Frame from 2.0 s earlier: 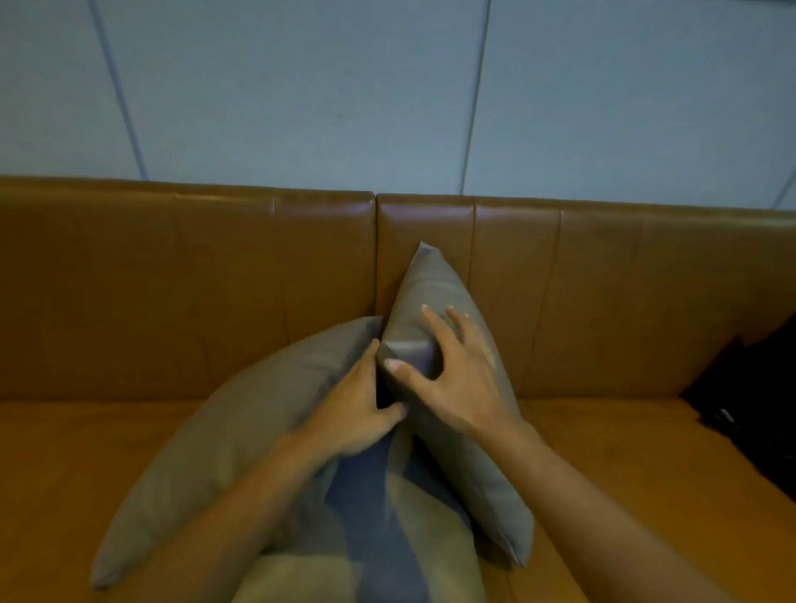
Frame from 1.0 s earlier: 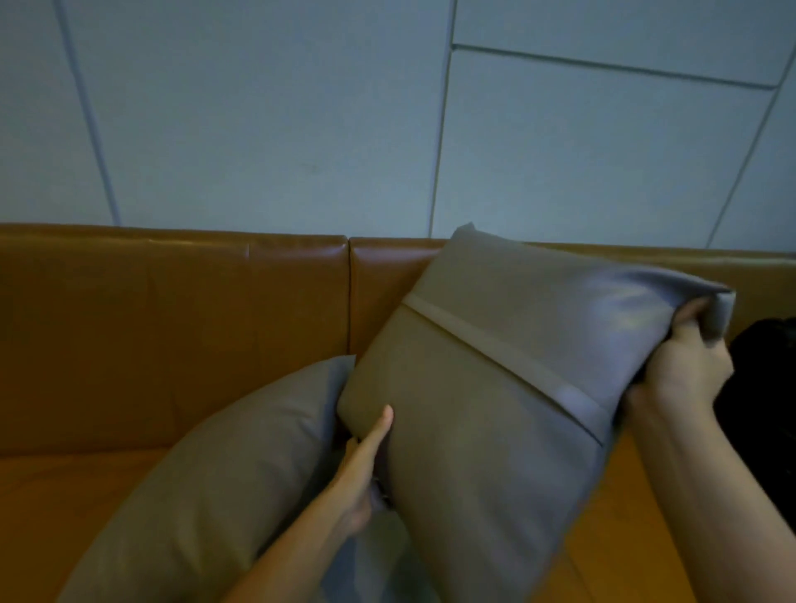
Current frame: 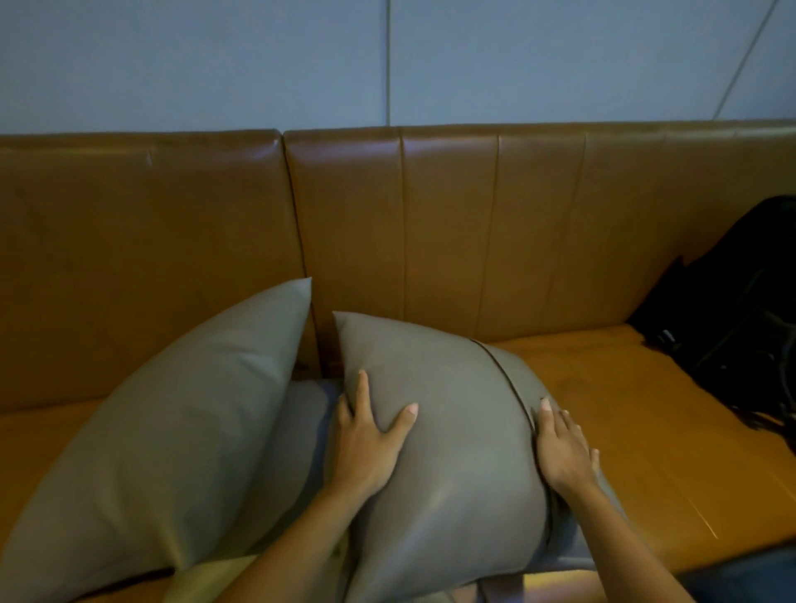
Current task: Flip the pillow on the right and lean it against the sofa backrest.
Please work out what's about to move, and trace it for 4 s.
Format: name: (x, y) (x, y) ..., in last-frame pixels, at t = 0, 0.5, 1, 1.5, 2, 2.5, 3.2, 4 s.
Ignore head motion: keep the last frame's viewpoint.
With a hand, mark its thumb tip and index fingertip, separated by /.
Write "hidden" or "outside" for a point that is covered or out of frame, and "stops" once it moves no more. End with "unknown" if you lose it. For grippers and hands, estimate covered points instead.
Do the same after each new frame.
gray leather pillow with dark seam: (458, 458) (458, 459) (459, 459) (456, 459) (490, 413) (545, 310) (514, 295) (504, 303)
small light gray leather pillow: (286, 491) (286, 491) (286, 491) (286, 491) (286, 491) (286, 491) (286, 491) (331, 452)
left hand: (411, 406)/(358, 370) (412, 416)/(338, 393) (406, 421)/(344, 407) (413, 423)/(347, 393) (481, 348)/(406, 305) (498, 334)/(447, 298) (481, 272)/(432, 269) (338, 384)/(311, 384)
right hand: (546, 405)/(548, 399) (428, 349)/(445, 339) (369, 373)/(366, 356) (552, 394)/(556, 415) (612, 359)/(572, 384) (706, 275)/(653, 279) (562, 262)/(569, 263) (352, 383)/(359, 374)

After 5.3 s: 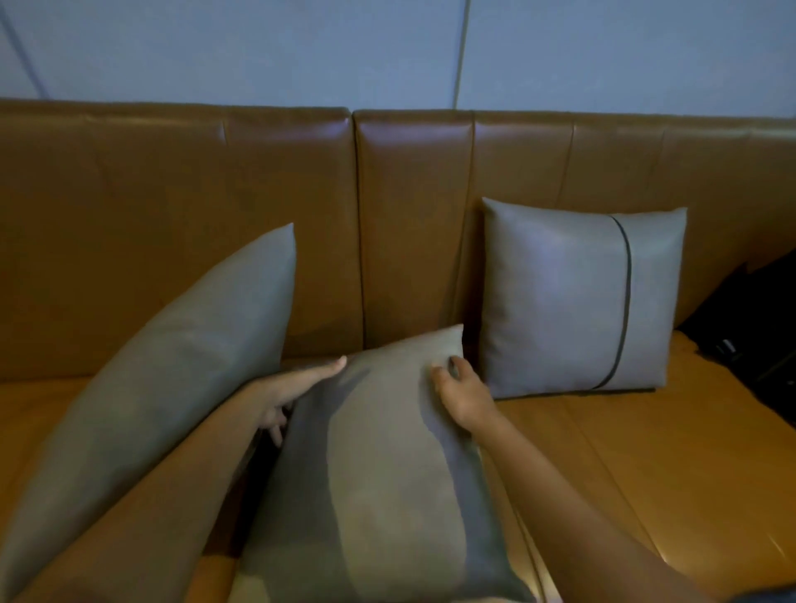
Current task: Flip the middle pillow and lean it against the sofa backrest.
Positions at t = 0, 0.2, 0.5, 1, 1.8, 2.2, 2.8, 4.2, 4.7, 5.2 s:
small light gray leather pillow: (379, 479) (371, 433) (269, 419) (271, 418) (379, 346) (378, 352) (381, 349) (379, 317) stops
left hand: (351, 349)/(321, 372) (346, 307)/(354, 335) (295, 302)/(298, 297) (308, 339)/(293, 303) (309, 320)/(307, 280) (276, 287)/(285, 281) (322, 338)/(298, 280) (348, 392)/(291, 329) (337, 427)/(296, 366) (321, 417)/(286, 380)
right hand: (433, 358)/(448, 350) (384, 290)/(391, 270) (262, 377)/(263, 332) (380, 422)/(356, 433) (454, 283)/(471, 258) (423, 247)/(438, 272) (445, 349)/(482, 317) (405, 388)/(413, 344) (418, 414)/(438, 370) (418, 410)/(442, 366)

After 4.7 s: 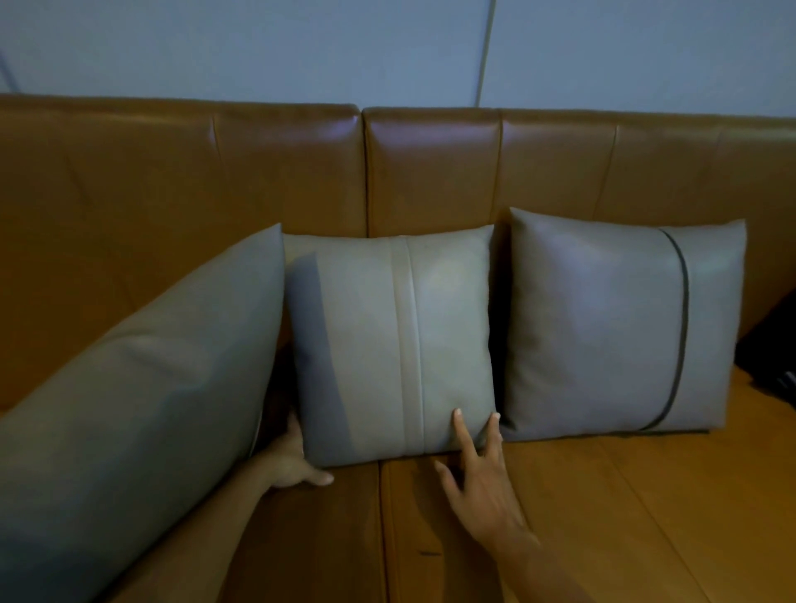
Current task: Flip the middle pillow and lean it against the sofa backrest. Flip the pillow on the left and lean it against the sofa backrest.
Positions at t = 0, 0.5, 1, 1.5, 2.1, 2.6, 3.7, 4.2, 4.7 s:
small light gray leather pillow: (389, 344) (391, 345) (364, 282) stops
large gray leather pillow with zipper: (143, 416) (143, 416) (143, 434) (40, 449) outside (98, 302) (270, 494) (280, 471) (288, 453)
left hand: (338, 476)/(293, 399) (320, 461)/(281, 415) (300, 407)/(298, 323) (99, 400)/outside outside unknown
right hand: (435, 462)/(459, 410) (436, 458)/(464, 405) (367, 416)/(395, 392) (251, 415)/(273, 397) (240, 437)/(250, 436) (385, 335)/(325, 354) (530, 299)/(506, 355) unknown

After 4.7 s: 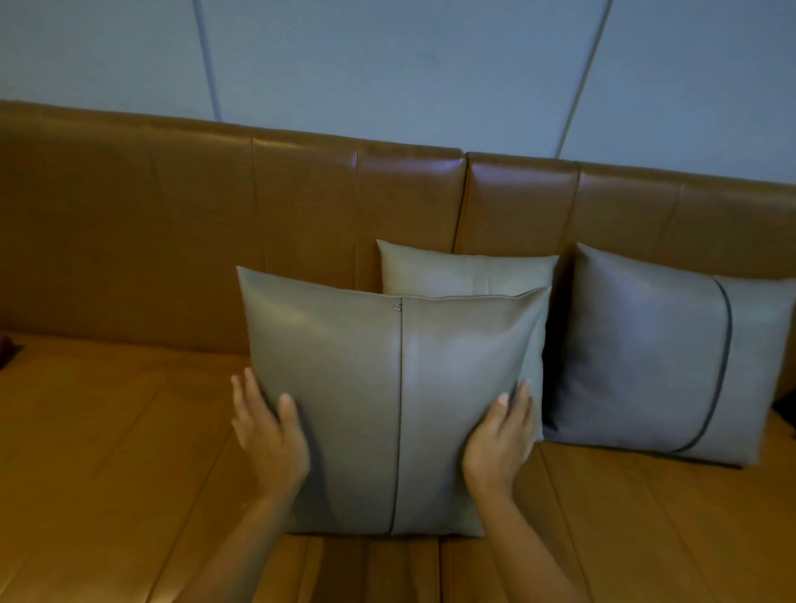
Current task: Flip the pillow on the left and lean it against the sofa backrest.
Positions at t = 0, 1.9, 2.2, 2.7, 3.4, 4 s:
large gray leather pillow with zipper: (388, 404) (386, 400) (389, 397) (389, 399) (360, 377) (249, 323)
left hand: (294, 392)/(261, 365) (259, 443)/(258, 436) (246, 431)/(272, 428) (267, 381)/(258, 373) (264, 369)/(228, 343) (172, 309)/(145, 301)
right hand: (488, 392)/(508, 372) (518, 442)/(492, 443) (521, 435)/(485, 443) (532, 402)/(509, 392) (477, 376)/(474, 360) (343, 313)/(355, 301)

